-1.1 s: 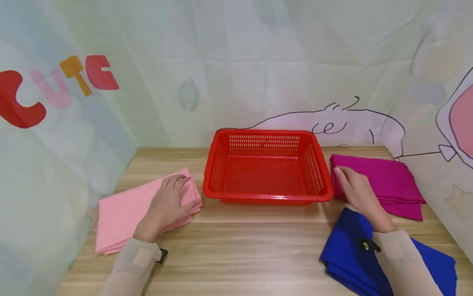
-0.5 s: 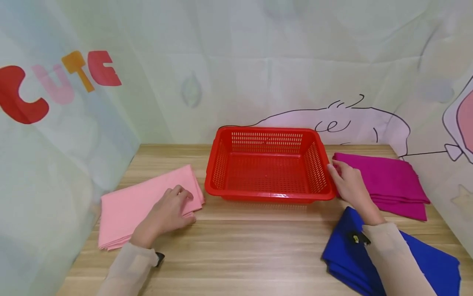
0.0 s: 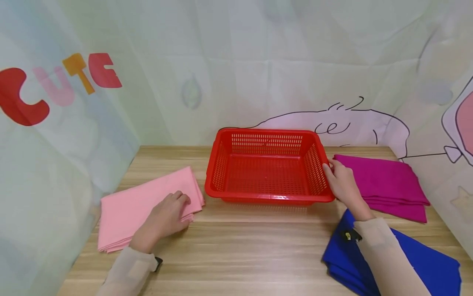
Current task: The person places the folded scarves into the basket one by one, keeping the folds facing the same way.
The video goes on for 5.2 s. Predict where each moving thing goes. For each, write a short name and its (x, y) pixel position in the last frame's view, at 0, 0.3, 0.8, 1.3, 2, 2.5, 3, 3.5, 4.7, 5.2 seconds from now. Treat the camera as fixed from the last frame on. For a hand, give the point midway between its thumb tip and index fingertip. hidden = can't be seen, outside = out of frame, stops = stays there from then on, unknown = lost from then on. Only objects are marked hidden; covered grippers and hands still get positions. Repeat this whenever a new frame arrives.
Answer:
folded light pink scarf: (146, 208) (146, 208) (147, 208) (147, 208) (147, 209) (147, 209) (148, 211) (149, 212) (155, 218) (157, 220)
left hand: (182, 209) (180, 209) (176, 209) (176, 209) (175, 211) (175, 213) (175, 216) (176, 219) (179, 228) (180, 232)

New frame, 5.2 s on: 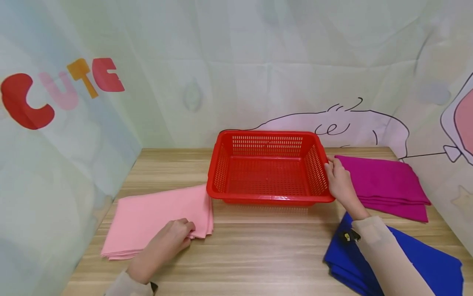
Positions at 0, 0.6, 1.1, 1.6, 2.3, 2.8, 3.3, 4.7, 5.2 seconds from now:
folded light pink scarf: (160, 221) (162, 225) (163, 226) (165, 230) (170, 235) (174, 241) (177, 242) (186, 245) (189, 246)
left hand: (182, 233) (183, 240) (184, 244) (185, 249) (187, 258) (194, 264) (198, 266) (207, 270) (208, 268)

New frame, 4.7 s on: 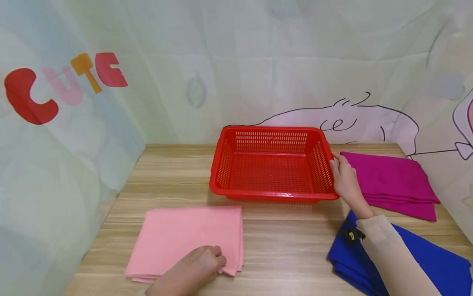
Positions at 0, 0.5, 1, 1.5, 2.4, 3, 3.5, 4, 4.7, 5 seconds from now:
folded light pink scarf: (189, 241) (192, 242) (196, 244) (199, 245) (203, 247) (209, 247) (213, 248) (218, 248) (222, 250) (225, 251)
left hand: (209, 265) (211, 264) (217, 267) (219, 268) (225, 267) (232, 269) (237, 269) (242, 271) (248, 273) (250, 273)

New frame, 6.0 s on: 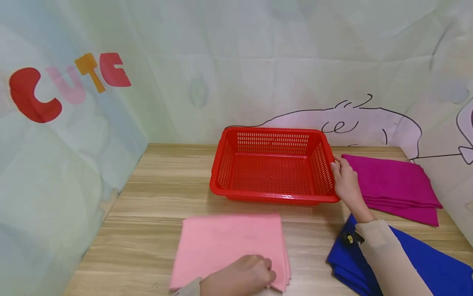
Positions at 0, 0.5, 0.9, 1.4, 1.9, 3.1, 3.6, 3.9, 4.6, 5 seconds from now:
folded light pink scarf: (231, 252) (234, 253) (235, 253) (237, 254) (241, 255) (252, 257) stops
left hand: (257, 281) (261, 285) (262, 286) (264, 286) (265, 289) outside outside outside outside outside

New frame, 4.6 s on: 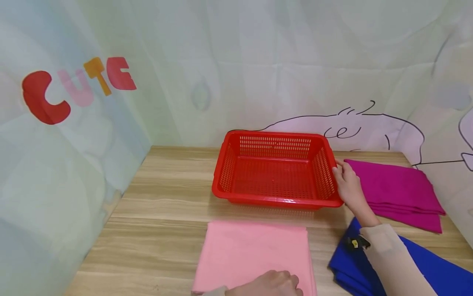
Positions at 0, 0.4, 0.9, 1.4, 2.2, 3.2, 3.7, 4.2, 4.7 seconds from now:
left hand: outside outside outside (286, 293) (264, 262) (227, 222) (216, 216) (208, 215) (205, 224)
right hand: (325, 162) (325, 162) (327, 166) (339, 178) (339, 197) (327, 216) (313, 230) (303, 238) (296, 240)

